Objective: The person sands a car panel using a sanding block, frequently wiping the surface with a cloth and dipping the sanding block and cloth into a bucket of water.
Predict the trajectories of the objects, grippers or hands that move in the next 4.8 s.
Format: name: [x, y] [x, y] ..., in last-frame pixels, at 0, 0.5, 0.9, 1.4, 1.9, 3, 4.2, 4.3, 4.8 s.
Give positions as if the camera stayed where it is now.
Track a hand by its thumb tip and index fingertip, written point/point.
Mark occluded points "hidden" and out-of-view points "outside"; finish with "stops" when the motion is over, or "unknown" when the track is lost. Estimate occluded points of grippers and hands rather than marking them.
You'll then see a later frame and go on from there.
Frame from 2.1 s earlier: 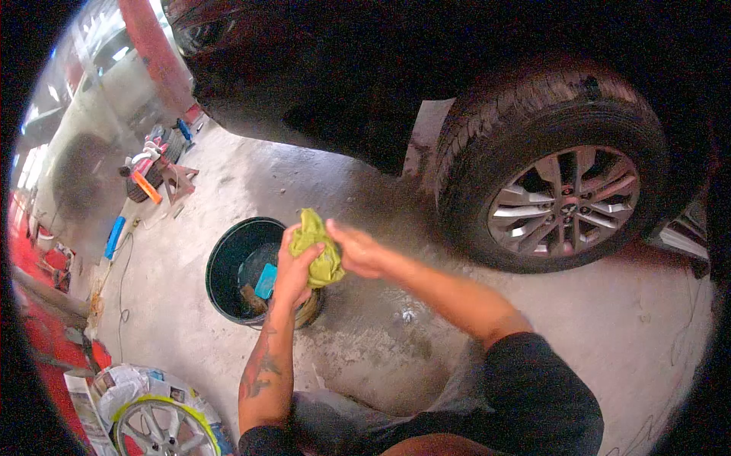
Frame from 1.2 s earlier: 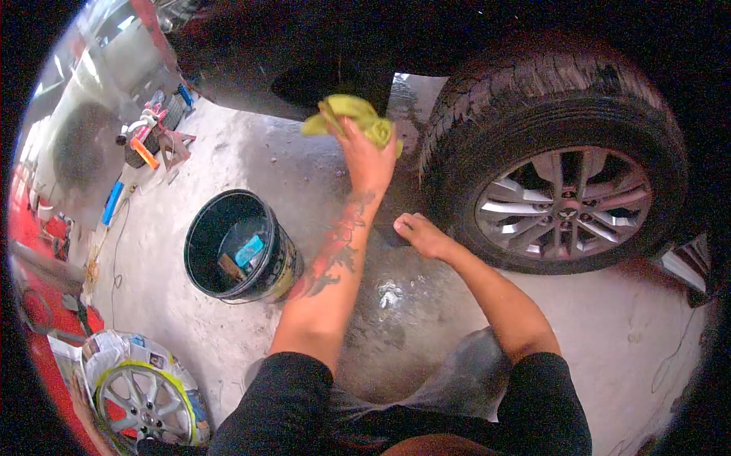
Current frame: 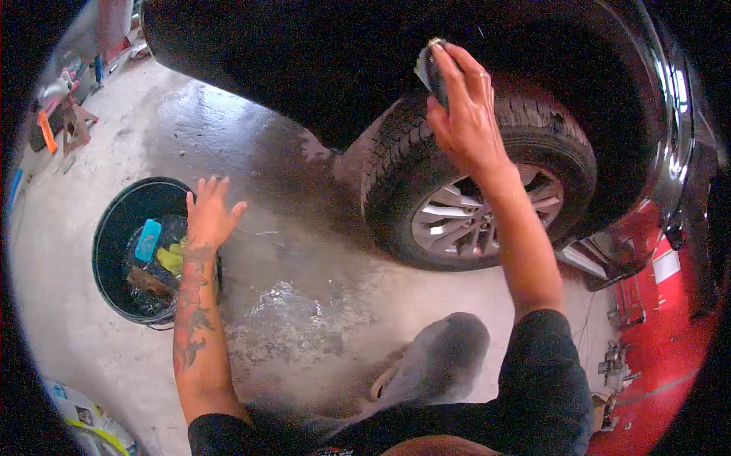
dark gray sandpaper block: [432, 73] [382, 70] [384, 69] [439, 27] [458, 43] [356, 111] [388, 69] [414, 51] [413, 50]
left hand: [239, 201]/[219, 172] [237, 219]/[226, 200] [241, 212]/[239, 198] [247, 214]/[243, 199] [248, 213]/[242, 198] [244, 210]/[239, 195] [245, 202]/[240, 190] stops
right hand: [436, 99]/[437, 47] [405, 87]/[386, 50] [408, 85]/[389, 49] [450, 51]/[446, 11] [461, 62]/[454, 20] [386, 116]/[350, 95] [414, 79]/[381, 54] [430, 62]/[405, 28] [438, 63]/[412, 27]

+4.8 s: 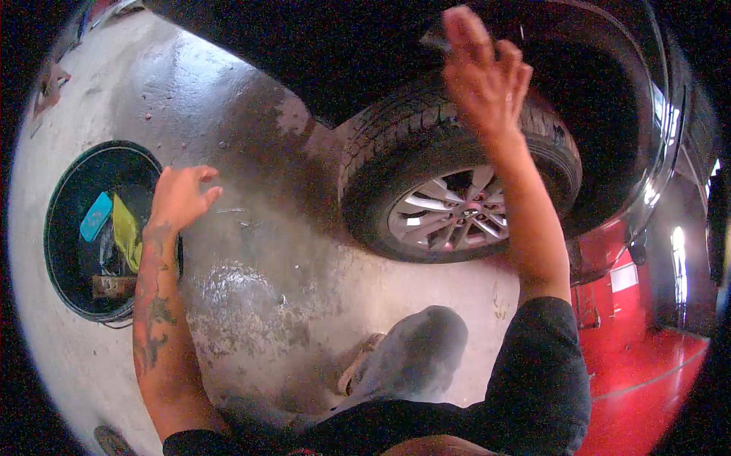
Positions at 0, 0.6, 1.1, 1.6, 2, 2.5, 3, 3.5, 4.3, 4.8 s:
dark gray sandpaper block: [440, 39] [491, 40] [494, 24] [446, 33] [487, 48] [469, 55] [435, 69] hidden hidden hidden
right hand: [461, 59]/[448, 15] [487, 59]/[497, 19] [508, 51]/[513, 7] [466, 59]/[455, 14] [491, 70]/[493, 29] [486, 82]/[472, 36] [463, 89]/[427, 51] [357, 142]/[324, 122] [364, 140]/[333, 120] [348, 133]/[320, 117]

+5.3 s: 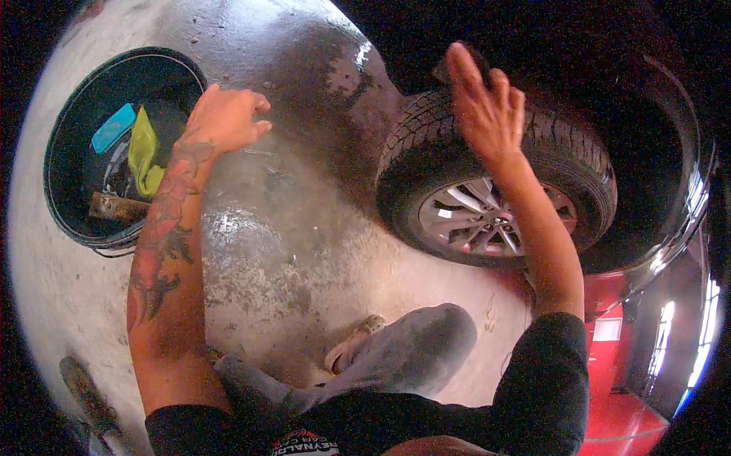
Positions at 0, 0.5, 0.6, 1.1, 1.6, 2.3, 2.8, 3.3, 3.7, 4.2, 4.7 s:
dark gray sandpaper block: [451, 67] [454, 72] [521, 57] [492, 62] [595, 53] [605, 57] [411, 197] [421, 132] [335, 92] hidden hidden
left hand: [264, 123]/[263, 105] [262, 122]/[258, 104] [264, 126]/[261, 106] [265, 128]/[263, 107] [267, 134]/[262, 112] [274, 124]/[265, 95] [374, 176]/[385, 136] [383, 124]/[367, 108] [300, 84]/[292, 63] [175, 148]/[174, 142] [185, 146]/[185, 140]
right hand: [472, 94]/[455, 55] [477, 93]/[464, 57] [539, 84]/[535, 44] [515, 89]/[507, 48] [593, 75]/[612, 43] [601, 82]/[623, 50] [416, 194]/[402, 180] [460, 205]/[421, 163] [348, 116]/[336, 88] [184, 128]/[180, 113] [179, 155]/[171, 145]

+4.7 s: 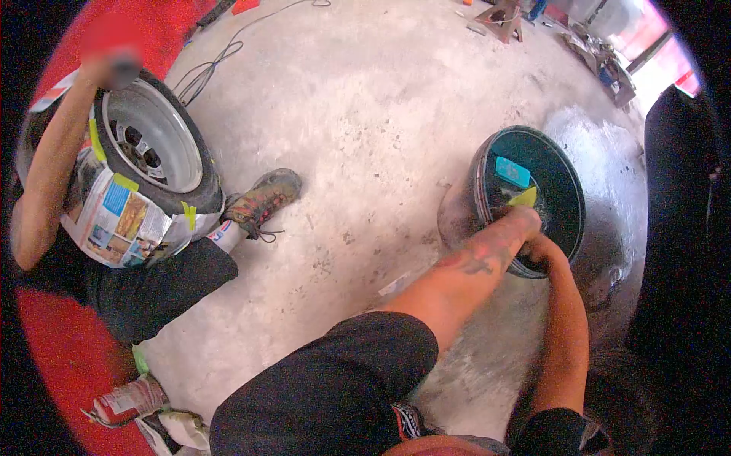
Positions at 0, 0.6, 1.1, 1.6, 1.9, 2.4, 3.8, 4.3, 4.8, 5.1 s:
dark gray sandpaper block: hidden [560, 354] [551, 360] [549, 362] [553, 357] [565, 358] [539, 353] [541, 346] [550, 340] [562, 354]
left hand: [521, 230]/[522, 226] [537, 252]/[528, 241] [558, 335]/[558, 317] [551, 351]/[554, 341] [558, 338]/[555, 332] [574, 350]/[563, 344] [552, 337]/[549, 331] [543, 326]/[540, 320] [556, 327]/[556, 318] [557, 329]/[552, 321]
right hand: [523, 234]/[521, 222] [574, 347]/[568, 328] [554, 352]/[564, 338] [540, 357]/[556, 340] [543, 368]/[560, 343] [575, 351]/[571, 344] [567, 347]/[550, 324] [539, 348]/[548, 321] [544, 335]/[553, 313] [563, 346]/[571, 329]

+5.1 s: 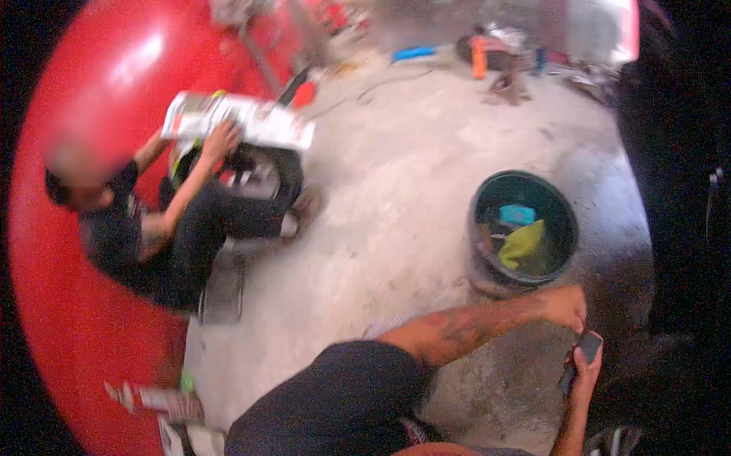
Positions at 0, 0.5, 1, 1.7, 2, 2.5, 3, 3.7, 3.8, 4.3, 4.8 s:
dark gray sandpaper block: [583, 356] [569, 375] [555, 364] [553, 365] [555, 364] [555, 359] [589, 353] hidden hidden hidden hidden
left hand: [571, 330]/[568, 326] [569, 343]/[568, 342] [557, 340]/[555, 337] [555, 338]/[552, 333] [552, 340]/[552, 335] [549, 334]/[551, 331] [562, 295]/[567, 288] [544, 305]/[550, 294] [545, 303]/[551, 291] [557, 299]/[562, 291] [563, 301]/[567, 293]
right hand: [580, 345]/[589, 330] [576, 359]/[574, 347] [550, 354]/[555, 345] [550, 351]/[555, 342] [552, 350]/[557, 342] [554, 353]/[559, 341] [585, 347]/[591, 341] unknown

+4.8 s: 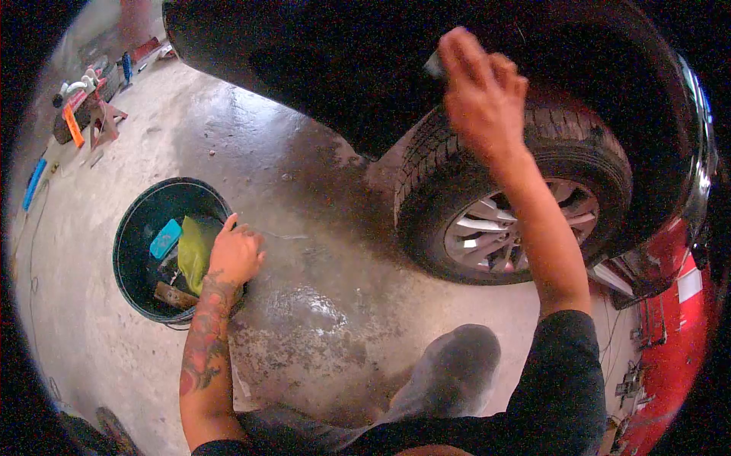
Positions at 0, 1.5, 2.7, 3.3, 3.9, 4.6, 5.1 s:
dark gray sandpaper block: [437, 64] [476, 5] [411, 85] [391, 112] [380, 133] [411, 114] [435, 99]
left hand: [261, 252]/[257, 242] [273, 241]/[268, 231] [274, 238]/[266, 229] [275, 235]/[265, 230] [274, 235]/[266, 231] [276, 232]/[271, 226] [280, 230]/[276, 222]
right hand: [463, 84]/[444, 39] [486, 31]/outside [442, 101]/[417, 68] [416, 125]/[390, 100] [412, 138]/[377, 121] [413, 144]/[378, 130] [481, 128]/[463, 91]

